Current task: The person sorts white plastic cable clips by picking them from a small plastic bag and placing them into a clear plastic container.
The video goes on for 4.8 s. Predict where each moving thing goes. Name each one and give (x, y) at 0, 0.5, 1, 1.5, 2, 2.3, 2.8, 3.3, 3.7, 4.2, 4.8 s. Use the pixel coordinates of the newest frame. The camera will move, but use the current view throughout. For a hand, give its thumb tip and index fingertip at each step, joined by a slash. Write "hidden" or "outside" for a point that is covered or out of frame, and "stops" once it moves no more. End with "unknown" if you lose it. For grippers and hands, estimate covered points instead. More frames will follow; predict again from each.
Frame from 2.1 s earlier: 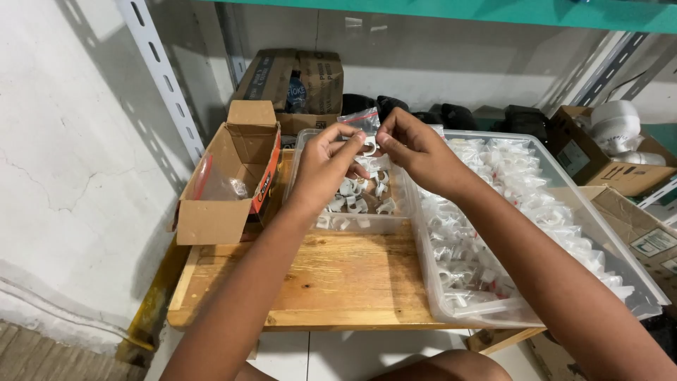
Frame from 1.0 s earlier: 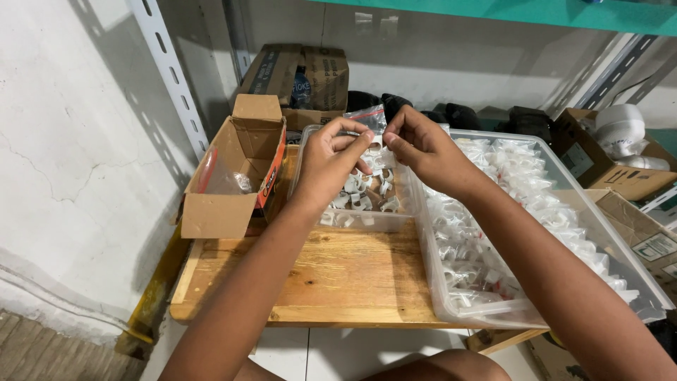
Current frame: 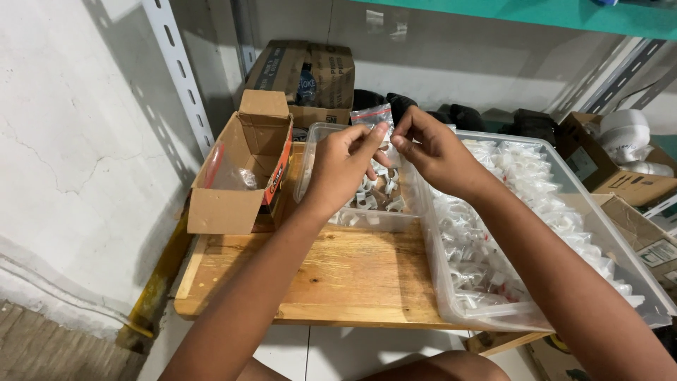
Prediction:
white cable clip with nail: (386, 139) (385, 136) (389, 136) (398, 129) (388, 132) (390, 125) (398, 128) (394, 133) (389, 133) (388, 131) (395, 129)
left hand: (386, 126)/(387, 149) (384, 128)/(383, 139) (404, 153)/(395, 123) (400, 159)/(399, 140) (380, 128)/(372, 115) (373, 134)/(381, 127) (395, 151)/(395, 145) (390, 129)/(382, 134) (382, 123)/(375, 113) (377, 116)/(384, 125) (393, 141)/(379, 129)
right hand: (396, 138)/(397, 140) (396, 138)/(397, 139) (402, 132)/(399, 136) (412, 118)/(409, 122) (402, 131)/(400, 134) (409, 123)/(405, 128) (414, 118)/(412, 122) (405, 129)/(405, 133) (402, 134)/(402, 139) (404, 130)/(402, 139) (410, 125)/(406, 132)

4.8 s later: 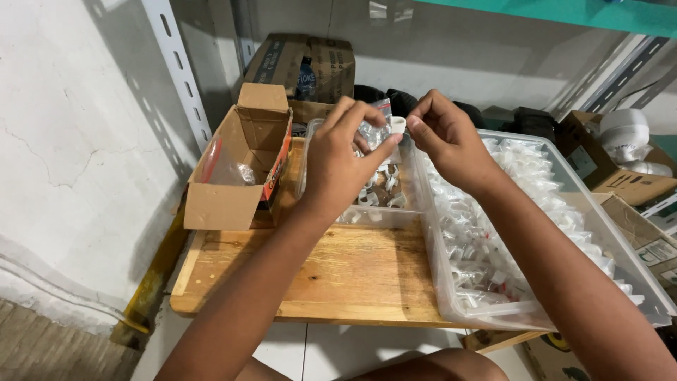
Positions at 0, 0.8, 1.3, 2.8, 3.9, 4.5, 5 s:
left hand: (395, 137)/(381, 124) (400, 133)/(395, 119) (390, 125)/(391, 133) (396, 131)/(391, 121) (398, 131)/(396, 130) (399, 130)/(400, 129) (402, 134)/(401, 133)

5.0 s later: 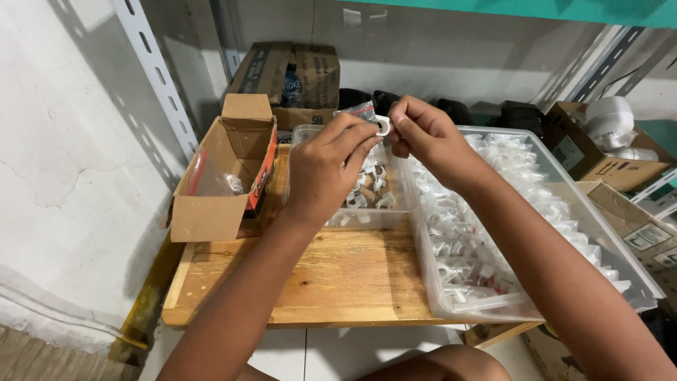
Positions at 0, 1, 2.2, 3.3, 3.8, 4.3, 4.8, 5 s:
white cable clip with nail: (382, 126) (377, 120) (367, 108) (369, 116) (369, 119) stops
left hand: (379, 136)/(379, 135) (377, 128)/(379, 128) (362, 120)/(361, 99) (364, 118)/(361, 106) (365, 120)/(363, 110) (363, 119)/(361, 109) (363, 121)/(361, 111) (366, 126)/(362, 116)
right hand: (397, 117)/(389, 132) (388, 119)/(385, 123) (382, 126)/(379, 125) (368, 137)/(374, 103) (371, 142)/(379, 112) (368, 139)/(367, 110) (370, 137)/(368, 115) (371, 127)/(370, 115)

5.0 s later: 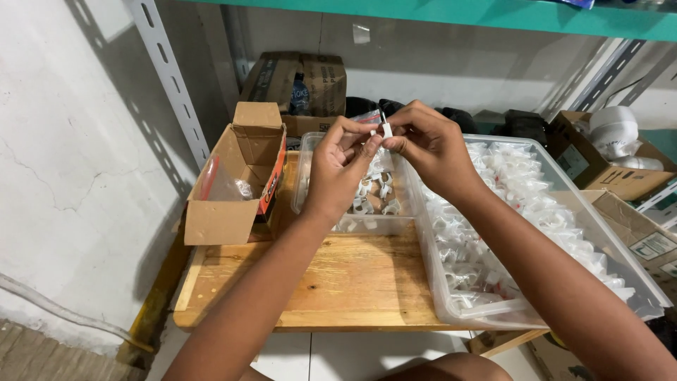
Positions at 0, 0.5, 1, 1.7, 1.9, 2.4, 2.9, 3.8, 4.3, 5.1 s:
small clear zip bag with red strip: (367, 127) (367, 127) (367, 127) (382, 159) (393, 163) (393, 171) (383, 168) (378, 172) (368, 138) (358, 156)
white cable clip with nail: (384, 130) (387, 135) (405, 127) (410, 113) (396, 130) (393, 135) hidden hidden hidden hidden
left hand: (377, 135)/(373, 126) (384, 144)/(376, 138) (354, 153)/(344, 126) (362, 155)/(358, 146) (373, 153)/(370, 140) (383, 156)/(369, 137) (377, 145)/(360, 130) (377, 161)/(380, 137) (356, 157)/(352, 147) (376, 162)/(366, 140)
right hand: (382, 136)/(380, 125) (385, 136)/(380, 124) (411, 127)/(408, 123) (412, 115)/(410, 95) (395, 131)/(398, 121) (392, 139)/(395, 128) (393, 147)/(390, 141) (388, 156)/(388, 134) (404, 125)/(406, 110) (385, 158)/(386, 159)

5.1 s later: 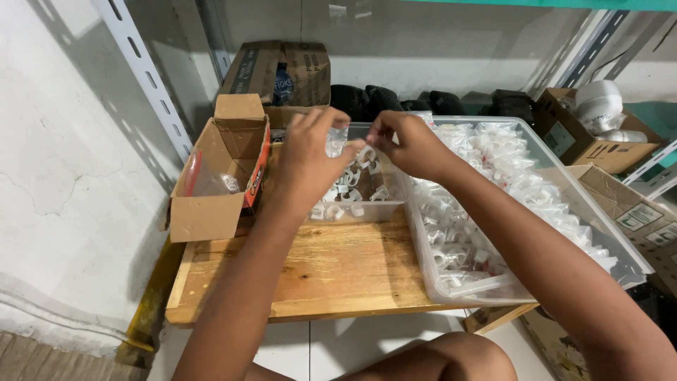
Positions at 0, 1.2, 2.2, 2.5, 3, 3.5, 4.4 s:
left hand: (360, 147)/(348, 125) (296, 151)/(297, 145) (317, 163)/(316, 157) (359, 136)/(349, 128) (335, 128)/(325, 128) (339, 133)/(328, 132) (351, 144)/(361, 131)
right hand: (370, 142)/(371, 143) (337, 187)/(332, 187) (339, 197)/(327, 186) (359, 160)/(353, 160) (341, 191)/(328, 185) (335, 209)/(316, 209) (368, 138)/(367, 118)

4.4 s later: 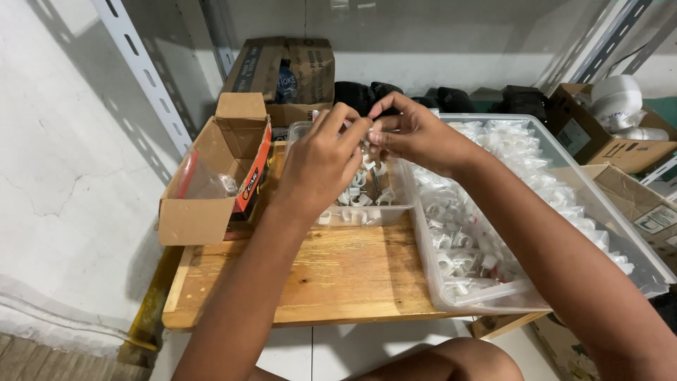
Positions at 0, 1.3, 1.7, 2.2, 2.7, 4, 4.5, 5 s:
white cable clip: (369, 135) (372, 137) (359, 127) (361, 121) (367, 129) (365, 128) (363, 136) (363, 122)
left hand: (352, 144)/(363, 130) (370, 130)/(365, 137) (358, 128)/(368, 140) (358, 131)/(359, 107) (364, 122)/(359, 117) (369, 130)/(368, 121) (360, 122)/(370, 139) (368, 131)/(358, 114)
right hand: (370, 137)/(369, 117) (375, 117)/(378, 141) (368, 115)/(372, 141) (374, 112)/(378, 140) (374, 111)/(374, 134) (378, 113)/(383, 140) (369, 121)/(379, 139) (375, 122)/(377, 141)

